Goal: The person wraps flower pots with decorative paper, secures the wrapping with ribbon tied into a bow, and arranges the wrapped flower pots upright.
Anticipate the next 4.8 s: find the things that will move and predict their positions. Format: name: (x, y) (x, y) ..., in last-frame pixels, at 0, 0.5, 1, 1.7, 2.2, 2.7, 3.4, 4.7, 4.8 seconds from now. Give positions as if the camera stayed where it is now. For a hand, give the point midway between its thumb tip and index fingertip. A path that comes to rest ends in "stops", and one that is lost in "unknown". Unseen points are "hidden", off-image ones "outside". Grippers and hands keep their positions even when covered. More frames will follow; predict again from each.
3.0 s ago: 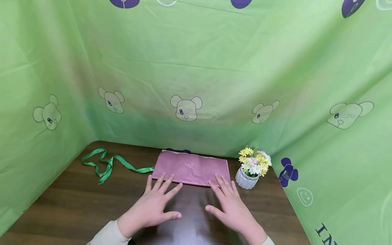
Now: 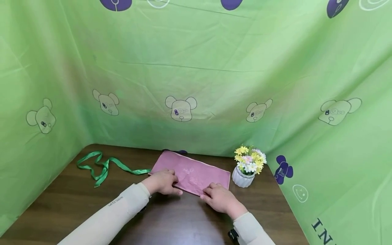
pink wrapping paper: (190, 174) (191, 178) (193, 185) (193, 194) (194, 199) (192, 201) (193, 203) (196, 205) (196, 205)
left hand: (182, 191) (181, 192) (181, 194) (180, 195) (178, 196) (177, 197) (177, 199) (184, 203) (184, 204)
right hand: (206, 196) (205, 205) (202, 215) (194, 231) (189, 235) (198, 206) (211, 201) (221, 204) (221, 204)

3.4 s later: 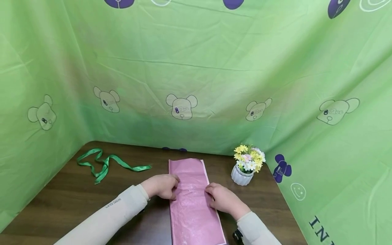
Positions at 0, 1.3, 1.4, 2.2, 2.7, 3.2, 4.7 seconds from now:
left hand: (177, 197) (184, 201) (184, 201) (185, 194) (205, 196) (216, 201) (216, 201)
right hand: (210, 199) (221, 201) (220, 201) (220, 203) stops

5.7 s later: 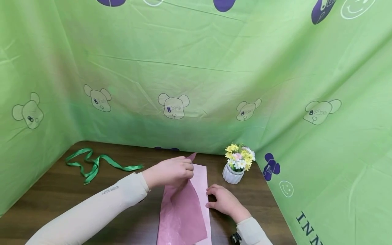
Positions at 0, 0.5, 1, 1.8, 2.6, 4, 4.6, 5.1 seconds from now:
pink wrapping paper: (186, 201) (181, 200) (176, 202) stops
left hand: (190, 177) (165, 171) (146, 180) (137, 198) (139, 202) (140, 205) stops
right hand: (211, 202) (211, 201) (218, 205) (225, 206) (225, 205) (227, 203) (247, 175) (238, 170)

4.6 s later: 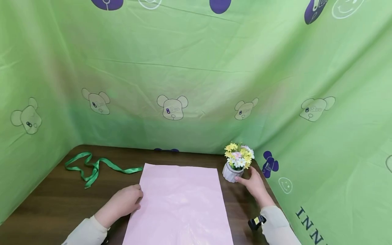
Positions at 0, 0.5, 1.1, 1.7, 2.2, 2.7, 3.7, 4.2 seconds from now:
white pot with flowers: (236, 163) (236, 163) (236, 164) (235, 160) (220, 163) (209, 171) (192, 183) (191, 184)
right hand: (247, 173) (238, 168) (238, 167) (238, 163) (222, 167) (211, 175) (195, 188) (194, 189)

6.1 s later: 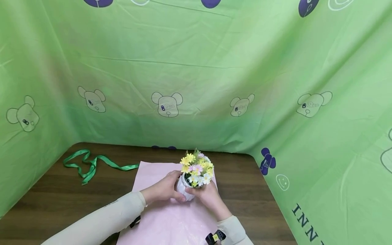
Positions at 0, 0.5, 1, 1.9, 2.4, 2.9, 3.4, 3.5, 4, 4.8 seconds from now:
white pot with flowers: (194, 178) (200, 172) (203, 171) (202, 176) (206, 178) (207, 182) stops
left hand: (189, 187) (192, 182) (194, 178) (195, 180) (198, 182) (199, 187) (200, 188) (201, 188) (200, 187) (189, 182)
right hand: (194, 181) (200, 176) (201, 175) (198, 178) (201, 182) (201, 187) (202, 188) (203, 189) (205, 189) (202, 186)

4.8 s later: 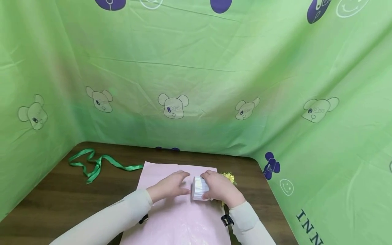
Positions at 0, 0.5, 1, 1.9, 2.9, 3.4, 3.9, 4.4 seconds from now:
pink wrapping paper: (178, 203) (178, 203) (178, 202) (178, 202) (184, 204) (192, 205) (200, 202) (201, 203)
white pot with flowers: (212, 188) (212, 188) (212, 188) (213, 188) (212, 189) (212, 189) (219, 190) (221, 192)
left hand: (193, 184) (140, 190) (142, 194) (153, 182) (185, 166) (205, 167) (218, 174) (222, 175)
right hand: (206, 188) (206, 188) (206, 188) (208, 189) (206, 190) (206, 189) (207, 183) (222, 170)

